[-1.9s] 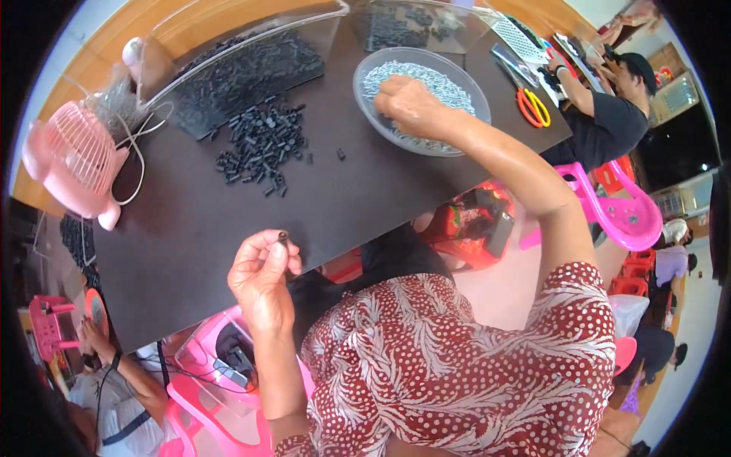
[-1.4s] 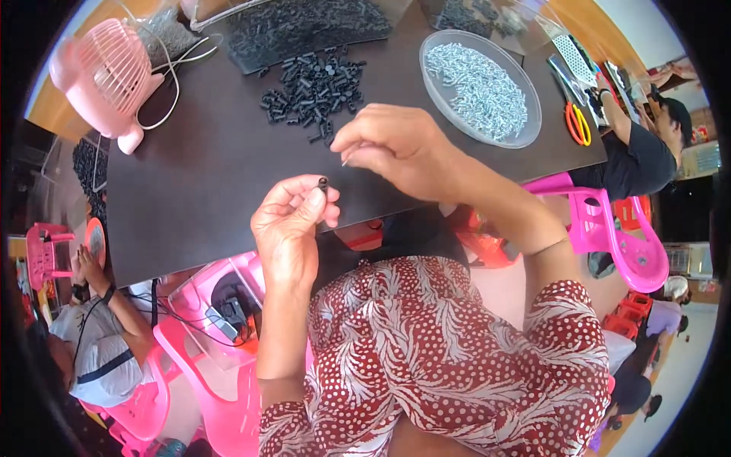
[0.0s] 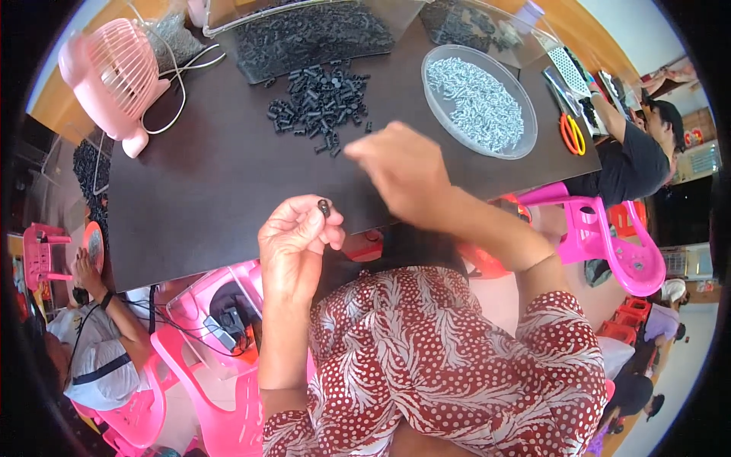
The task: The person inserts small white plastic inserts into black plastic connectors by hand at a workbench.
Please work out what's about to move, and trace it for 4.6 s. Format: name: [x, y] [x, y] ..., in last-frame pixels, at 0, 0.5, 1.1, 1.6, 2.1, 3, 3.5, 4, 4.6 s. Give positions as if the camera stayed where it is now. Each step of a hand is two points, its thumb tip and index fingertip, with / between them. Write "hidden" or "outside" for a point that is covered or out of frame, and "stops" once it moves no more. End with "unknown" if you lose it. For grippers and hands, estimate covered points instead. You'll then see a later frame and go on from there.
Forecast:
left hand: [315, 211]/[322, 204] [308, 209]/[315, 202] [315, 206]/[321, 199] [313, 199]/[318, 188] [316, 201]/[322, 191] [317, 199]/[324, 190] [316, 195]/[326, 191] [307, 194]/[317, 198] [316, 211]/[336, 204]
right hand: [364, 165]/[353, 153] [342, 168]/[342, 160] [350, 170]/[345, 162] [335, 178]/[325, 169] [331, 185]/[324, 177] [335, 181]/[336, 180] [343, 194]/[335, 188] [330, 226]/[325, 187] [337, 215]/[324, 188]

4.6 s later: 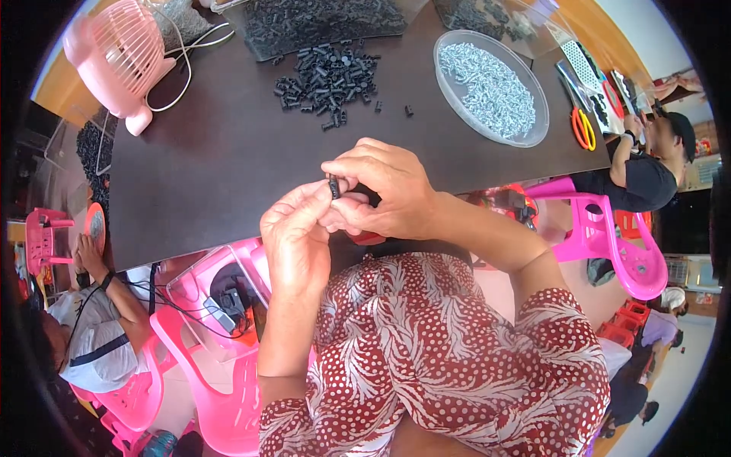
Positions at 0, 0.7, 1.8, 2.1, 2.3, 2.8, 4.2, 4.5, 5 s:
black plastic connector: [335, 187] [344, 199] hidden hidden hidden hidden hidden hidden hidden
black plastic connector: [408, 111] [408, 111] [408, 111] [408, 111] [408, 111] [401, 114] [360, 145] [362, 149] [368, 125]
left hand: [322, 188]/[343, 182] [329, 195]/[337, 190] [374, 153]/[376, 141] [414, 121]/[410, 105] [421, 169]/[427, 159] [385, 166]/[383, 156] [343, 142]/[354, 141] [347, 149]/[356, 148] [353, 156]/[354, 148]
right hand: [343, 194]/[330, 165] [346, 200]/[339, 183] outside [455, 9]/[457, 4] [435, 75]/[433, 64] [404, 121]/[402, 110] [378, 155]/[381, 132] [373, 155]/[375, 140] [373, 136]/[382, 129]

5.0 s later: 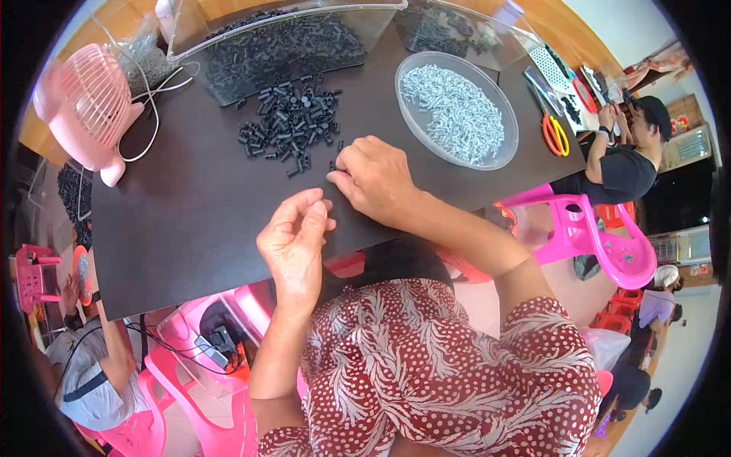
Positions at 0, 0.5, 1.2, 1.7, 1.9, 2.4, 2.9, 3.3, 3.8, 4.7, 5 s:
black plastic connector: hidden hidden [306, 189] [302, 200] [304, 205] [317, 207] [331, 206] stops
small white insert: hidden hidden hidden hidden hidden hidden hidden hidden hidden [355, 175] [334, 197]
left hand: [318, 202]/[319, 193] [323, 203]/[324, 191] [303, 197]/[302, 184] [302, 205]/[298, 196] [304, 210]/[299, 203] [313, 213]/[310, 202] [328, 213]/[325, 203] [329, 213]/[327, 203] [326, 212]/[325, 205] [326, 208]/[325, 196] [330, 211]/[326, 197]
right hand: [339, 175]/[346, 168] [331, 143]/[342, 136] [319, 195]/[319, 184] [342, 206]/[338, 199] [435, 123]/[432, 121] [439, 118]/[437, 117] [425, 114]/[429, 114] [431, 113]/[435, 110] [429, 105]/[429, 103] [368, 170]/[365, 164] [341, 196]/[342, 189]

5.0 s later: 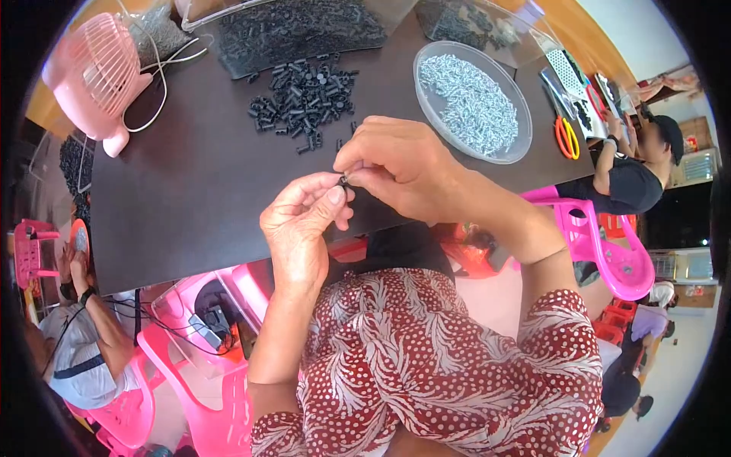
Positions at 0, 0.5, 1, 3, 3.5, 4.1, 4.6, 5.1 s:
black plastic connector: [344, 183] [336, 188] [329, 193] [326, 192] [326, 197] [326, 200] stops
left hand: [340, 190]/[337, 176] [335, 199]/[330, 185] [326, 199]/[324, 186] [319, 195]/[321, 187] [310, 189]/[319, 187] stops
right hand: [354, 175]/[355, 168] [365, 236]/[341, 199] [347, 151]/[356, 142] [335, 176]/[342, 170] [329, 179]/[336, 180] [331, 186]/[335, 183] [329, 181]/[330, 183] [323, 187]/[329, 187]

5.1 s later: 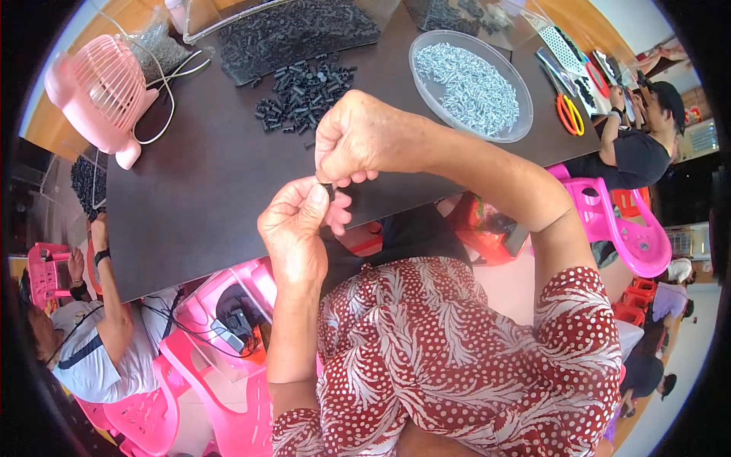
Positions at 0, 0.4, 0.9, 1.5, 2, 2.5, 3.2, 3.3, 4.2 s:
left hand: [321, 185]/[326, 179] [315, 184]/[322, 177] [313, 187]/[320, 182] [307, 188]/[317, 184] [307, 190]/[317, 184] [307, 199]/[327, 194] [313, 197]/[325, 189] [314, 196]/[327, 187] [317, 191]/[315, 181]
right hand: [329, 178]/[336, 178] [325, 175]/[331, 175] [324, 180]/[329, 178] [320, 184]/[327, 174] [328, 207]/[320, 178] [334, 199]/[324, 178] [333, 198]/[341, 187] [338, 200]/[336, 180] outside

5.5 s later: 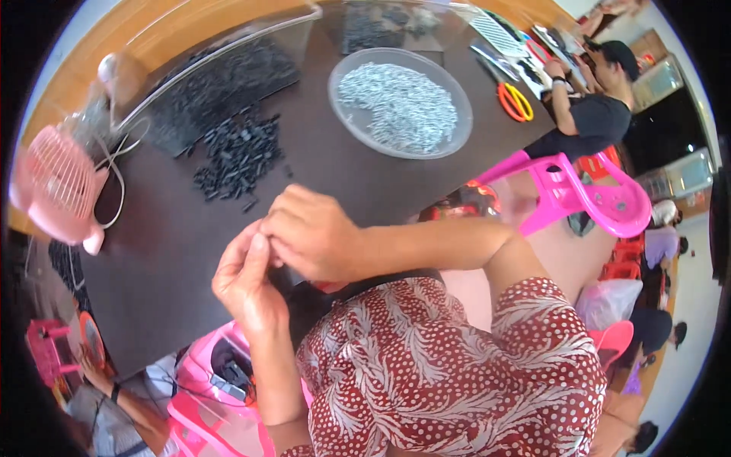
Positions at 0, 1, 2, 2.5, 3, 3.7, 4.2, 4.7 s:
black plastic connector: hidden [277, 233] [273, 213] [265, 228] [261, 228] [260, 237] [261, 243] [256, 244]
small white insert: hidden [354, 113] [273, 210] [266, 224] [262, 224] hidden hidden hidden
left hand: [261, 234]/[257, 221] [273, 236]/[270, 223] [274, 220]/[273, 220] [261, 229]/[258, 229] [256, 229]/[254, 228] [260, 246]/[251, 233] [255, 247]/[256, 232] [246, 253]/[243, 240]
right hand: [275, 240]/[273, 233] [359, 113]/[359, 110] [278, 208]/[279, 207] [279, 177]/[274, 170] [273, 198]/[270, 188] [268, 224]/[265, 219] [265, 226]/[263, 222] [268, 232]/[264, 229]

